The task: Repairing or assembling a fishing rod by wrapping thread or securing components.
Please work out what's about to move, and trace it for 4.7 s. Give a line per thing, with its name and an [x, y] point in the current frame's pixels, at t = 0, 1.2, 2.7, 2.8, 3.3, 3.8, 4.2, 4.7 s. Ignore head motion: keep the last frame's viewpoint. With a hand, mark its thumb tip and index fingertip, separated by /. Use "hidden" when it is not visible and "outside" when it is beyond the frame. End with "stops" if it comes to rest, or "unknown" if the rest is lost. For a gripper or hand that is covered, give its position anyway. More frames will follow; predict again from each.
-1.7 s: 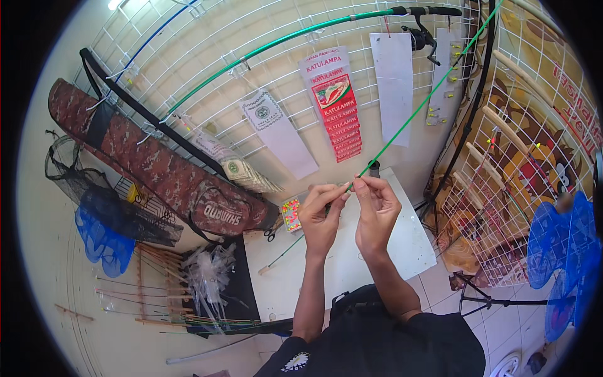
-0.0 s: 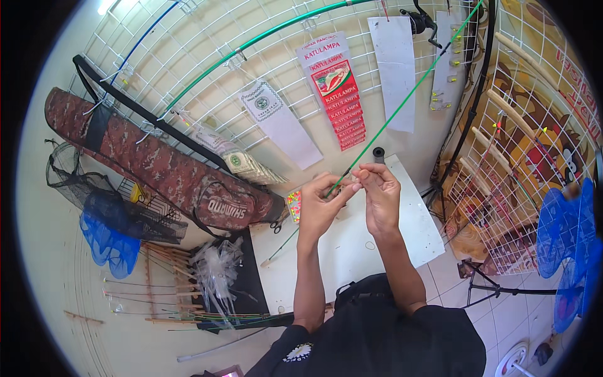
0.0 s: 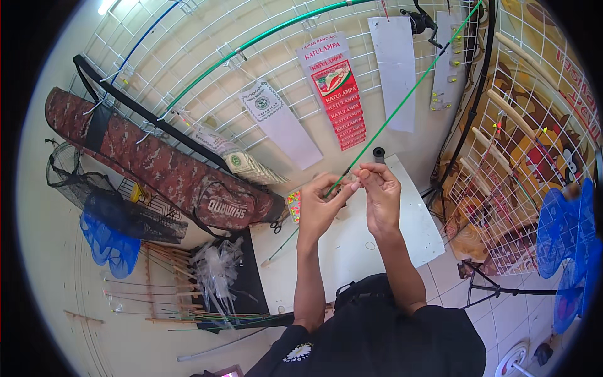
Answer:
thin green fishing rod with wooden handle: [358, 159] [364, 158] [370, 159] [370, 159] [371, 160] [368, 179] [345, 206] [331, 212]
left hand: [356, 189]/[351, 188] [350, 182]/[344, 178] [350, 183]/[346, 183] [350, 183]/[347, 183] [350, 185]/[346, 184] [358, 198]/[354, 190] [320, 235]/[315, 227] [296, 247]/[293, 239]
right hand: [363, 172]/[361, 165] [360, 180]/[359, 176] [357, 179]/[364, 167] [356, 180]/[363, 168] [357, 182]/[362, 175] [385, 169]/[386, 170] [400, 164]/[401, 164] [390, 168]/[391, 168]

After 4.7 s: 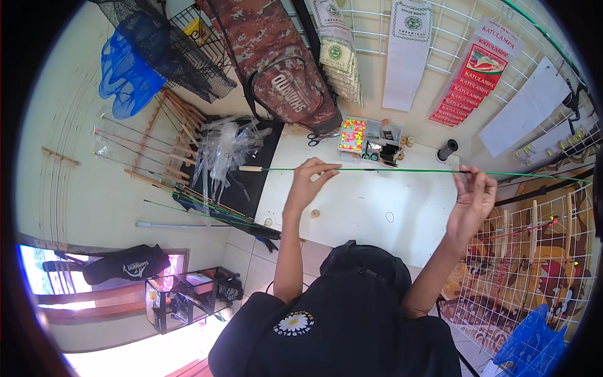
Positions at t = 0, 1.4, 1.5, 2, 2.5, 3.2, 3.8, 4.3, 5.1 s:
thin green fishing rod with wooden handle: [400, 170] [439, 182] [439, 182] [434, 183] stops
left hand: [335, 176]/[338, 166] [413, 186]/[417, 177] [411, 185]/[416, 177] [404, 185]/[409, 180] [400, 184]/[405, 178] stops
right hand: [481, 177]/[480, 177] [429, 184]/[431, 185] [431, 185]/[432, 185] [484, 192]/[482, 190] [498, 194]/[498, 192] [500, 194]/[501, 191] [499, 195]/[502, 189] [493, 192]/[494, 186] [497, 195]/[494, 187]

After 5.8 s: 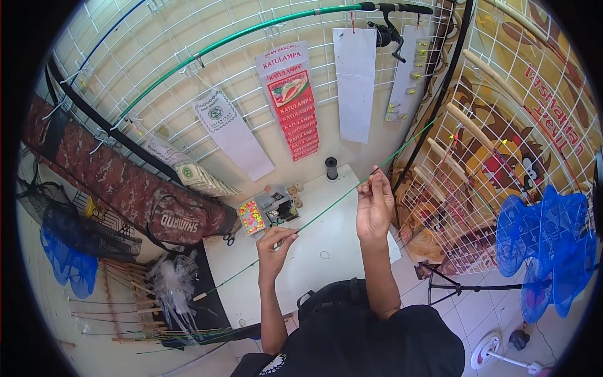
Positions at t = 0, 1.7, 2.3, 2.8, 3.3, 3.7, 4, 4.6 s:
thin green fishing rod with wooden handle: [318, 216] [315, 215] [316, 215] [318, 217] [318, 220] [324, 224] [325, 226] [332, 226]
left hand: [296, 237]/[295, 230] [292, 237]/[292, 230] [294, 237]/[294, 230] [296, 238]/[295, 231] [295, 241]/[295, 233] [302, 243]/[302, 236] stops
right hand: [379, 176]/[375, 169] [371, 181]/[365, 180] [375, 177]/[370, 175] [379, 177]/[377, 174] [406, 157]/[402, 156] [439, 141]/[436, 138] [445, 139]/[443, 135] [447, 145]/[445, 141]

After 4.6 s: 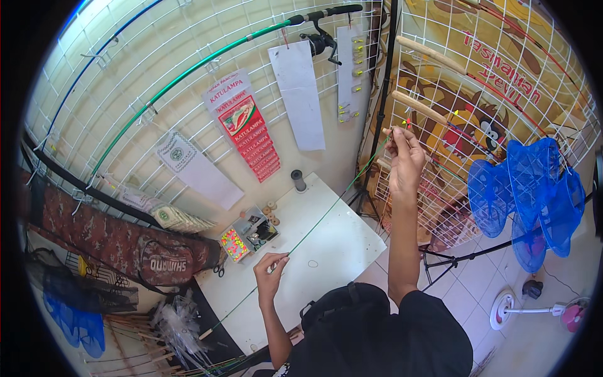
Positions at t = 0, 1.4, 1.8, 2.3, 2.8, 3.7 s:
thin green fishing rod with wooden handle: [306, 235] [301, 249] stops
left hand: [287, 260]/[286, 255] [375, 158]/[375, 153] [375, 160]/[375, 154] [375, 161]/[375, 155] [375, 163]/[374, 156] [374, 174]/[373, 161]
right hand: [397, 132]/[394, 128] [397, 139]/[393, 134] [398, 140]/[394, 134] [400, 139]/[393, 131] [399, 136]/[396, 129] [406, 139]/[403, 137]

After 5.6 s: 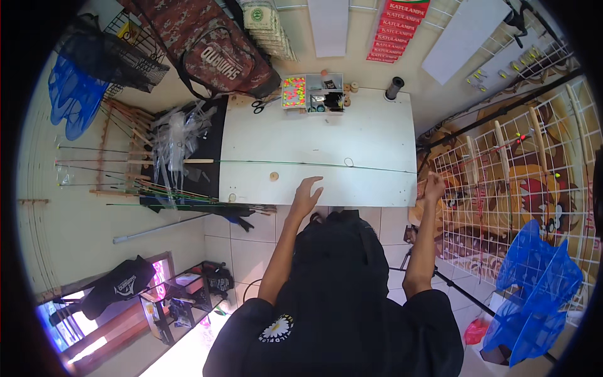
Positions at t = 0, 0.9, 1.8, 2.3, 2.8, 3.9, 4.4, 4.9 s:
small pink fishing float: hidden hidden hidden hidden [289, 102] [364, 140] [390, 166] [388, 162]
left hand: [321, 189]/[321, 178] [411, 193]/[410, 188] [394, 173]/[393, 171] [289, 105]/[287, 101] [289, 104]/[288, 100] [368, 141]/[369, 138] [390, 166]/[389, 163] [389, 165]/[388, 161]
right hand: [430, 171]/[430, 173] [410, 189]/[418, 185] [401, 182]/[402, 181] [401, 171]/[402, 170] [397, 170]/[399, 168] [400, 163]/[402, 162] stops

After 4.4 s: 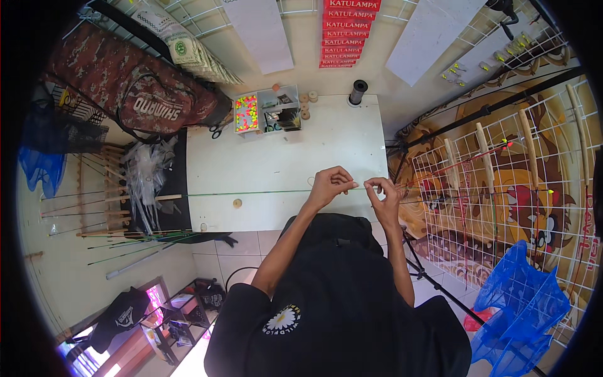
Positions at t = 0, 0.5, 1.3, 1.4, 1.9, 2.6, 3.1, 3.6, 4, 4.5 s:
small pink fishing float: [355, 184] [352, 180] [353, 179] [355, 182] [360, 189] [360, 192] [360, 190] [362, 189] [362, 188] [384, 187]
left hand: [354, 184]/[355, 180] [354, 183]/[353, 178] [354, 181]/[355, 170] [356, 183]/[356, 174] [360, 192]/[358, 188] [359, 193]/[358, 187] [360, 195]/[360, 184] [362, 190]/[361, 187] [362, 183]/[359, 183] [353, 167]/[355, 172]
right hand: [367, 186]/[369, 185] [367, 185]/[368, 183] [366, 186]/[368, 185] [366, 187]/[368, 186] [365, 189]/[366, 189] [365, 192]/[365, 192] [364, 191]/[364, 192] [366, 190]/[366, 189] [367, 190]/[367, 188] [385, 187]/[384, 186]

